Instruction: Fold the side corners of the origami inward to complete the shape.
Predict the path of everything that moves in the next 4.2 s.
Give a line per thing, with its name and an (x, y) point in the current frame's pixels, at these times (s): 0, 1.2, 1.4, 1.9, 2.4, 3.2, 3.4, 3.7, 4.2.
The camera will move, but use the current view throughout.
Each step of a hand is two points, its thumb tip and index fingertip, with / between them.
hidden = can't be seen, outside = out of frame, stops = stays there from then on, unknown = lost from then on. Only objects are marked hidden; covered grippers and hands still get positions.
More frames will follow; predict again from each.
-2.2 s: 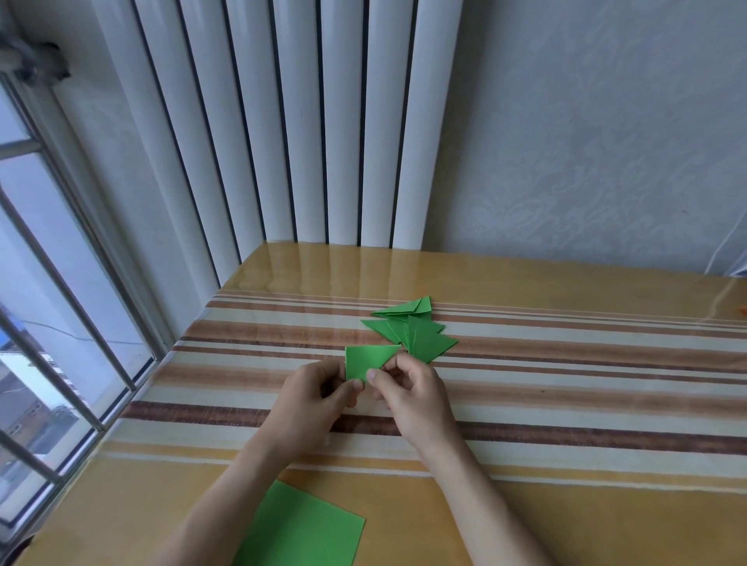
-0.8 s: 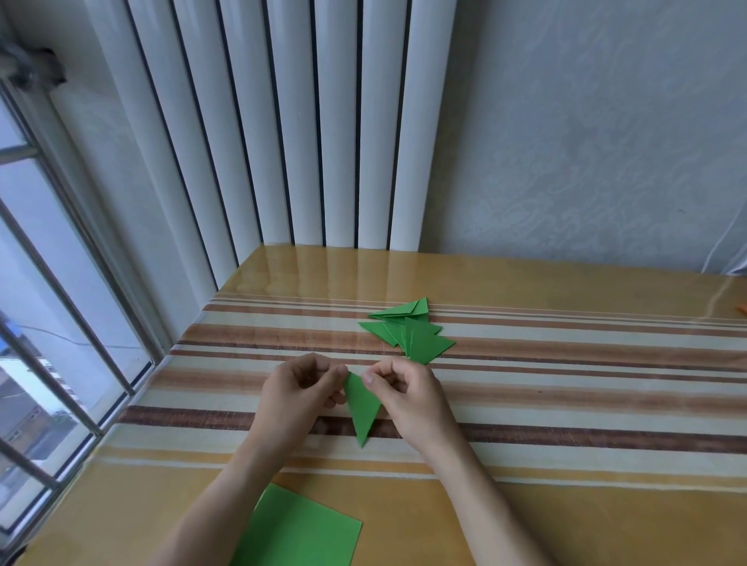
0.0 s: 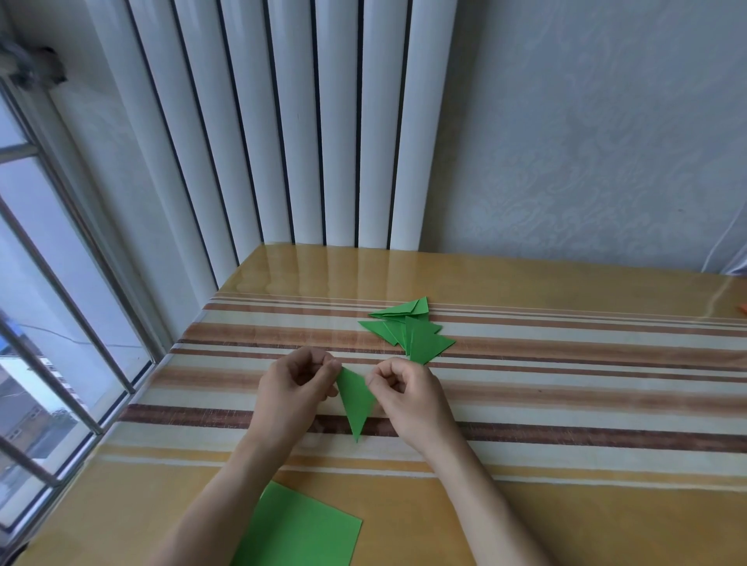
left hand: (334, 362)/(336, 374) (340, 362)/(342, 371) (349, 369)/(350, 380) (345, 368)/(343, 381) (337, 360)/(338, 370) (352, 377)/(357, 388) (345, 375)/(347, 383) (351, 379)/(357, 387) (350, 378)/(354, 384)

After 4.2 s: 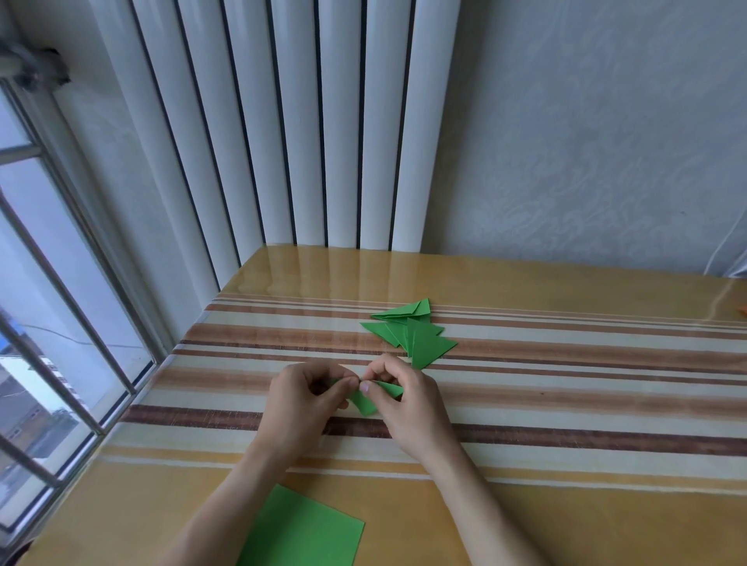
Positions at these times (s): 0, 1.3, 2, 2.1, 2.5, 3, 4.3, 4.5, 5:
small green folded paper triangle: (364, 398) (361, 375) (358, 396) (359, 397) (361, 398) (350, 375) (370, 350) (415, 333) (427, 340)
left hand: (352, 380)/(356, 386) (327, 350)/(347, 363) (352, 374)/(358, 389) (353, 375)/(358, 387) (360, 382)/(360, 393) (356, 378)/(351, 385) (310, 350)/(327, 363) (315, 352)/(336, 369) (315, 352)/(336, 370)
right hand: (363, 383)/(368, 387) (388, 368)/(383, 370) (369, 380)/(373, 386) (368, 379)/(372, 387) (376, 372)/(377, 374) (360, 385)/(364, 396) (394, 370)/(386, 384) (424, 365)/(409, 367) (434, 357)/(436, 352)

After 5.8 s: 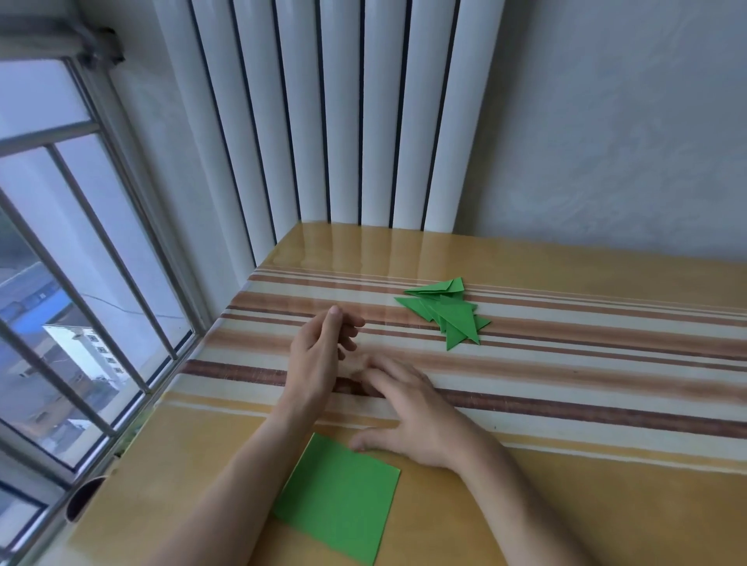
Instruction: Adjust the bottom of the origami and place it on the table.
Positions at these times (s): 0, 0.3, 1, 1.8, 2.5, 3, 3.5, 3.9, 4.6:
green origami paper sheet: (337, 495) (337, 495) (336, 485) (345, 480) (372, 413) (393, 347) (383, 348) (389, 336) (390, 372)
left hand: (331, 307)/(359, 325) (324, 313)/(352, 328) (353, 317)/(374, 344) (334, 503)/(348, 436) (351, 407)/(346, 387) (367, 337)/(367, 348) (353, 336)/(361, 336) (356, 333)/(368, 338) (389, 347)/(404, 347)
right hand: (344, 443)/(347, 370) (310, 498)/(344, 409) (306, 508)/(339, 420) (328, 515)/(358, 426) (387, 404)/(392, 398) (422, 353)/(424, 346) (425, 369)/(402, 347) (416, 347)/(414, 357) (409, 352)/(409, 364)

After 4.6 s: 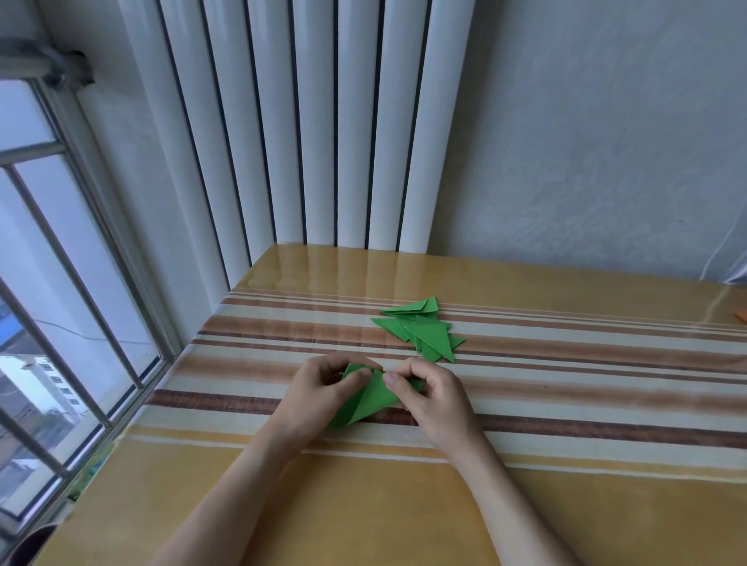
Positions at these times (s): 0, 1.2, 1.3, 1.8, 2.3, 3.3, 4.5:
green origami paper sheet: (368, 394) (383, 396) (382, 396) (387, 398) (382, 391) (372, 403) (392, 383)
right hand: (386, 374)/(387, 386) (391, 367)/(390, 366) (392, 367)/(390, 367) (393, 364)/(390, 367) (391, 363)/(384, 366) (365, 391)/(364, 398) (383, 374)/(378, 369)

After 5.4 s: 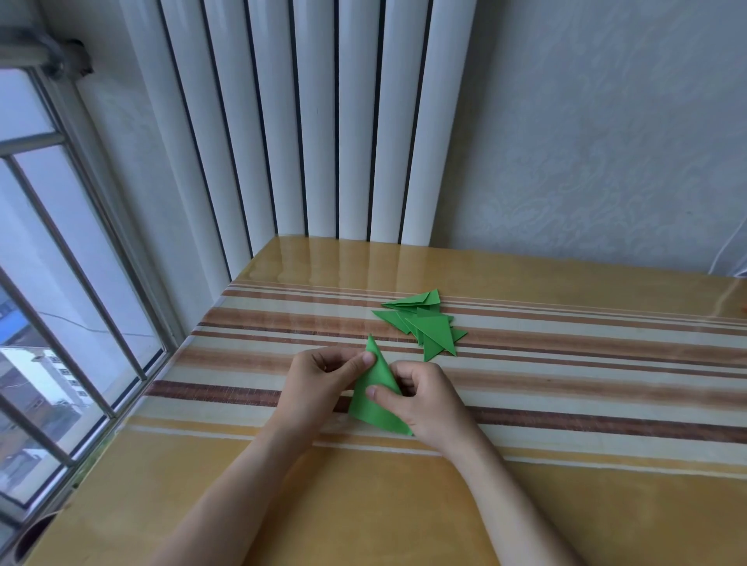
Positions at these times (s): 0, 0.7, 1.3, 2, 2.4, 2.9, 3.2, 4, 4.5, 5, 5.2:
green origami paper sheet: (376, 393) (368, 404) (369, 402) (382, 383) (396, 383) (393, 381) (385, 370) (366, 369) (400, 378) (380, 373) (377, 370)
left hand: (371, 357)/(375, 363) (364, 346)/(362, 355) (370, 353)/(369, 355) (373, 358)/(376, 365) (377, 368)/(379, 377) (373, 365)/(376, 377) (366, 355)/(369, 365) (363, 350)/(365, 359) (372, 366)/(371, 363) (375, 355)/(373, 364) (356, 349)/(358, 360)
right hand: (368, 385)/(368, 386) (358, 398)/(363, 403) (361, 397)/(365, 404) (374, 372)/(372, 375) (396, 351)/(391, 360) (403, 348)/(397, 353) (396, 352)/(392, 355) (386, 367)/(381, 367) (410, 345)/(403, 349) (377, 377)/(372, 365) (380, 372)/(378, 357)

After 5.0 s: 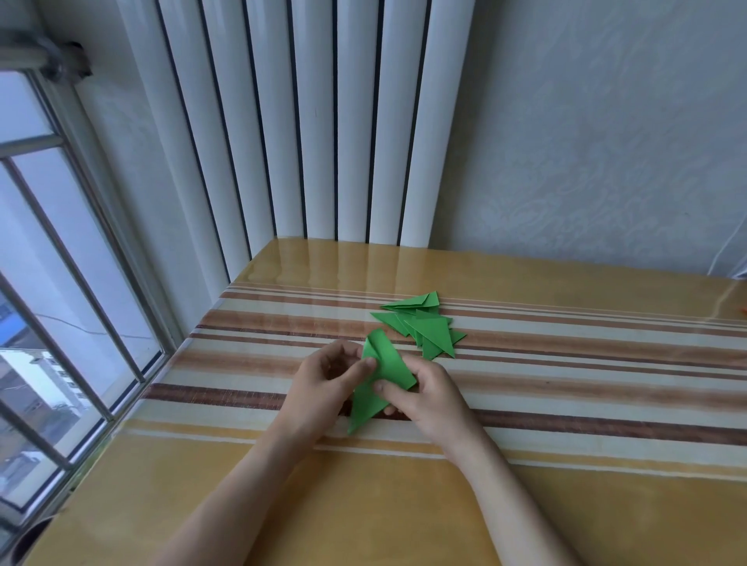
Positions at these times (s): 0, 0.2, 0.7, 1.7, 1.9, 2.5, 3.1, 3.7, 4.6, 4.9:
green origami paper sheet: (378, 376) (376, 373) (381, 368) (380, 382) (379, 379) (387, 401) (398, 396) (377, 376) (376, 401) (375, 403)
left hand: (374, 358)/(372, 366) (354, 351)/(357, 363) (352, 356)/(353, 357) (356, 353)/(357, 359) (354, 357)/(349, 362) (362, 360)/(364, 365) (388, 381)/(383, 385) (367, 359)/(360, 376) (371, 363)/(367, 378) (368, 358)/(370, 374)
right hand: (376, 379)/(370, 367) (379, 375)/(377, 360) (392, 365)/(388, 354) (398, 367)/(375, 364) (409, 364)/(387, 338) (382, 368)/(380, 369) (395, 356)/(391, 363) (380, 368)/(382, 368) (380, 366)/(372, 377) (377, 365)/(376, 384)

